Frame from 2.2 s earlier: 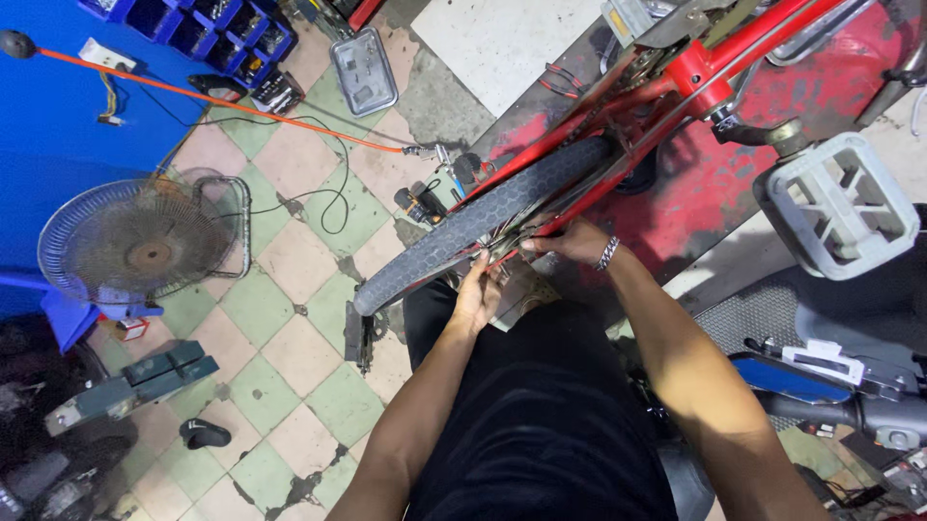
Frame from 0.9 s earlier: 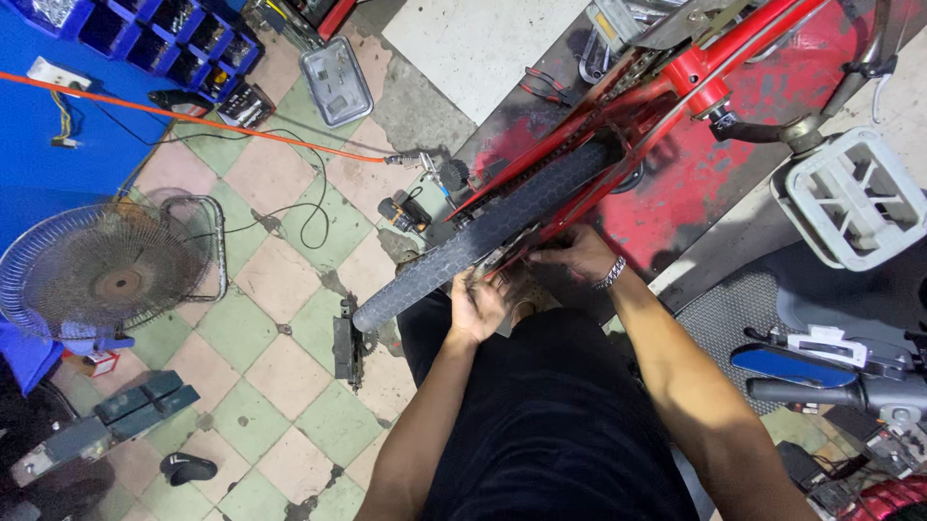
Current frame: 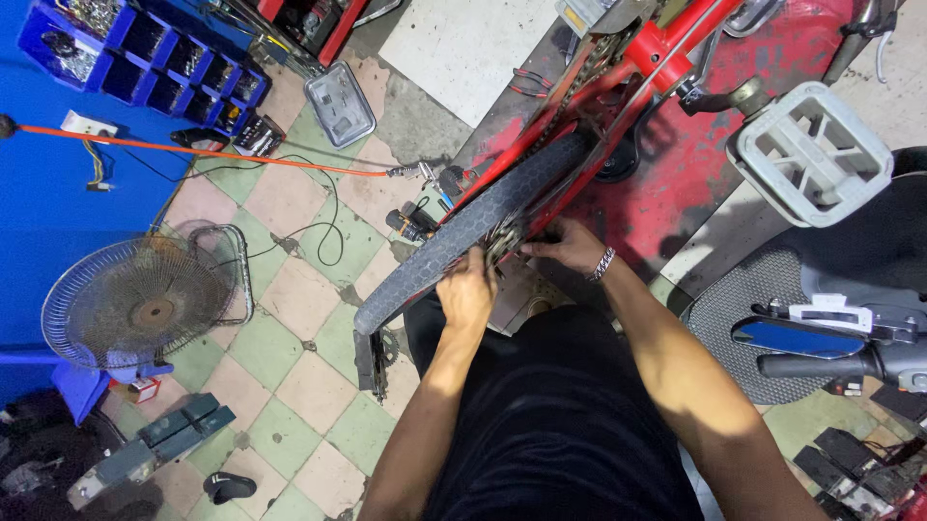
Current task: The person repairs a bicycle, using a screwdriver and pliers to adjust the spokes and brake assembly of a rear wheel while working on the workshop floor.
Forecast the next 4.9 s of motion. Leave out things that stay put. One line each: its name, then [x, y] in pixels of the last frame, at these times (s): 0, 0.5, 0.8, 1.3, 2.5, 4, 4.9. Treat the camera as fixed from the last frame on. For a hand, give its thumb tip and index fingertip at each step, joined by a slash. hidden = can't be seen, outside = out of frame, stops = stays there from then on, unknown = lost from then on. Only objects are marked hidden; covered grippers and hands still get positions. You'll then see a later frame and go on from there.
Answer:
left hand: [485, 261]/[479, 254] [494, 273]/[491, 243] [514, 267]/[501, 254] [513, 254]/[501, 251] [510, 247]/[501, 238] [516, 251]/[505, 231] [519, 245]/[507, 232]

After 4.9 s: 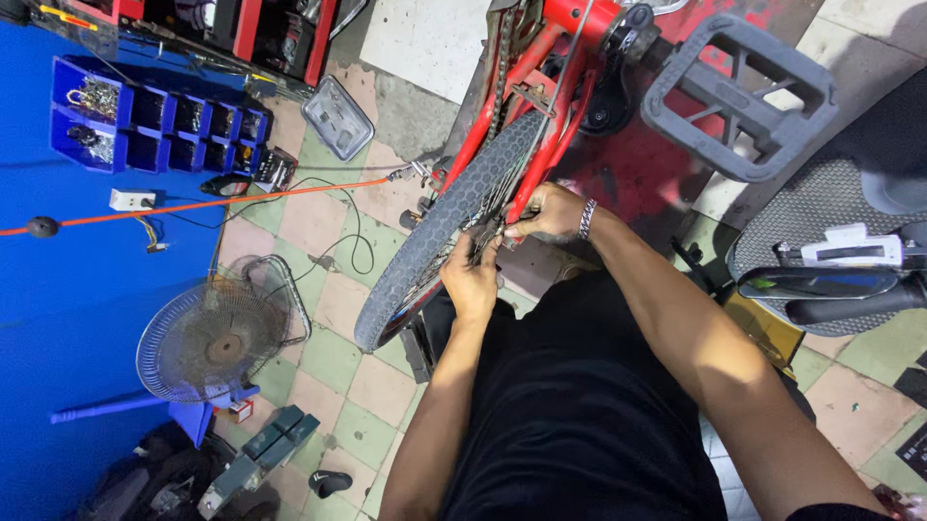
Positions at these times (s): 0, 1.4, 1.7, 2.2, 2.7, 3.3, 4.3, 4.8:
right hand: [510, 236]/[507, 227] [533, 239]/[524, 233] [532, 241]/[517, 230] [524, 232]/[520, 227] [518, 229]/[519, 230] stops

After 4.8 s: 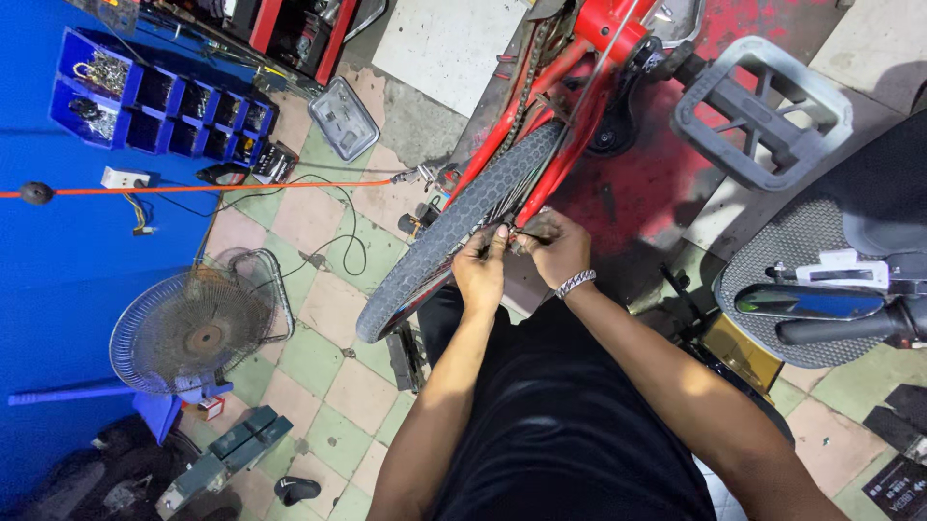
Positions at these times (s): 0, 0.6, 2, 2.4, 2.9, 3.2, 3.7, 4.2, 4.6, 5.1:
left hand: [504, 228]/[500, 225] [507, 243]/[499, 228] [503, 237]/[496, 233] [505, 240]/[499, 233] [505, 239]/[500, 229] [507, 240]/[503, 225] [503, 238]/[499, 225] [503, 241]/[501, 230] [510, 245]/[509, 239] [520, 254]/[517, 251]
right hand: [520, 237]/[524, 229] [520, 240]/[527, 225] [523, 240]/[532, 214] [524, 238]/[532, 217] [526, 239]/[539, 220] [525, 240]/[538, 219] [525, 238]/[535, 224] [524, 237]/[531, 231] [528, 241]/[540, 242] [532, 242]/[534, 242]

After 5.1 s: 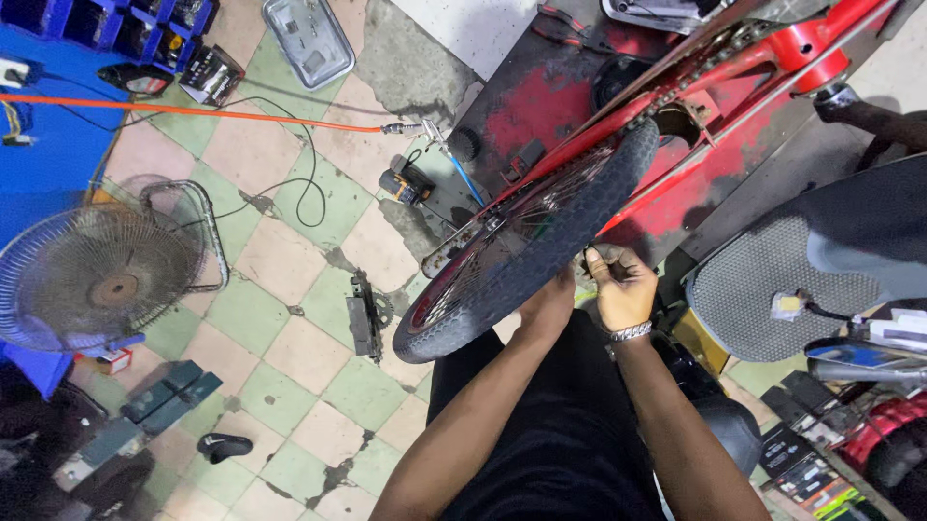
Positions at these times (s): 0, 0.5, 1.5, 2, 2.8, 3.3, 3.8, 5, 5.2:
left hand: [568, 261]/[561, 255] [575, 260]/[570, 256] [576, 259]/[569, 242] [575, 252]/[562, 240] [565, 241]/[562, 230] [565, 242]/[565, 231] [573, 250]/[565, 243] [571, 252]/[559, 229] [574, 256]/[566, 234]
right hand: [590, 254]/[592, 253] [595, 253]/[593, 250] [588, 250]/[592, 243] [589, 253]/[596, 246] [579, 244]/[587, 236] [581, 241]/[586, 234] [584, 246]/[592, 230] [583, 240]/[597, 226] [582, 242]/[597, 217]

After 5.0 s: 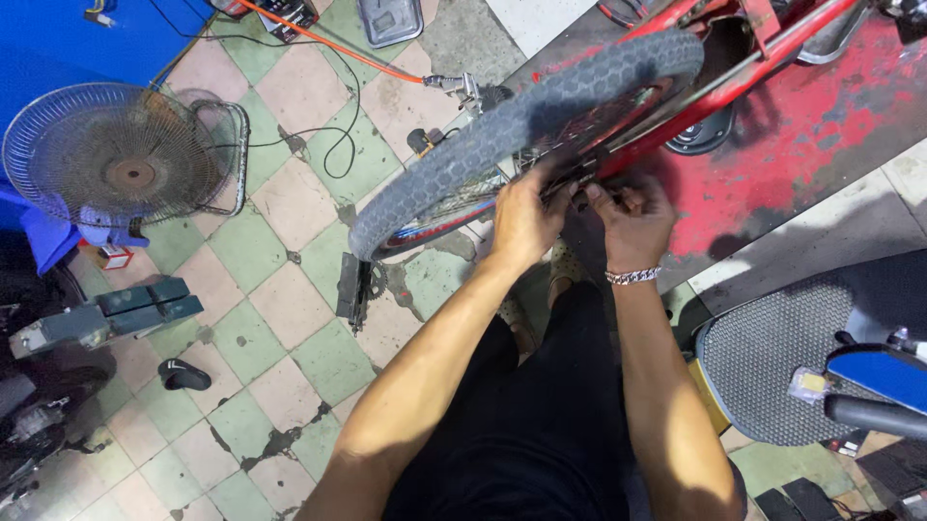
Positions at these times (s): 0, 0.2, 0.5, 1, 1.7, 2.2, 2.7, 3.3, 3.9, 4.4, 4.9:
orange air hose with inflator gun: [319, 39] [319, 39] [319, 39] [319, 39] [319, 39] [319, 39] [319, 39] [319, 39] [319, 39] [254, 64] [284, 69]
left hand: [571, 186]/[564, 157] [573, 190]/[570, 162] [574, 192]/[572, 166] [585, 192]/[573, 166] [576, 190]/[569, 166] [567, 204]/[550, 167] [435, 315]/[438, 298] [215, 273]/[224, 259] [191, 69]/[200, 65] outside outside
right hand: [590, 189]/[609, 178] [588, 191]/[612, 166] [590, 200]/[598, 177] [590, 207]/[591, 186] [587, 197]/[587, 174] [589, 201]/[601, 183] [540, 273]/[556, 248] [138, 230]/[154, 235] outside [190, 39]/[202, 37] [205, 57]/[213, 51]

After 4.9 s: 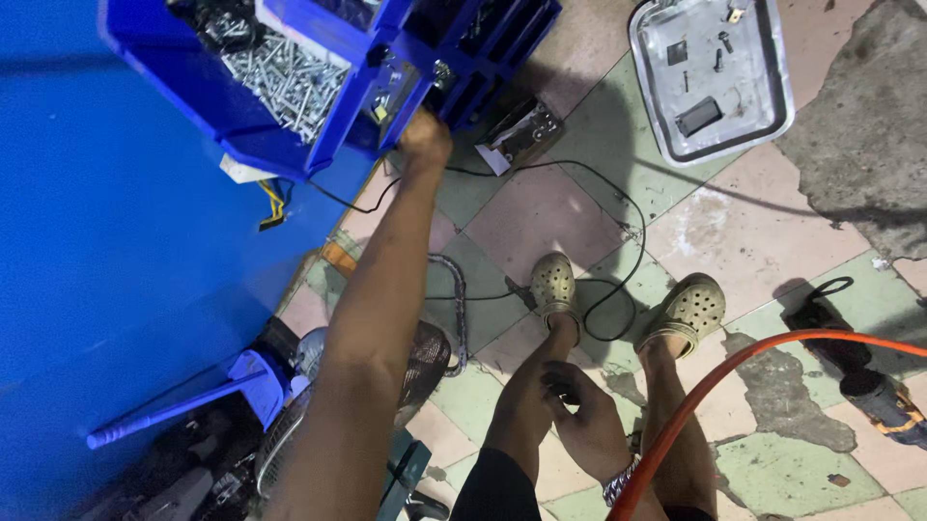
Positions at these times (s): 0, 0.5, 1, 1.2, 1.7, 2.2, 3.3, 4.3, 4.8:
orange air hose with inflator gun: [695, 394] [694, 389] [677, 366] [711, 373] [711, 373] [711, 373] [618, 380] [681, 416] [642, 418]
left hand: [431, 105]/[419, 89] [438, 99]/[419, 86] [598, 399]/[588, 382] outside/[664, 514] outside outside unknown
right hand: [550, 397]/[548, 366] [558, 388]/[559, 361] outside/[633, 498] outside outside outside unknown

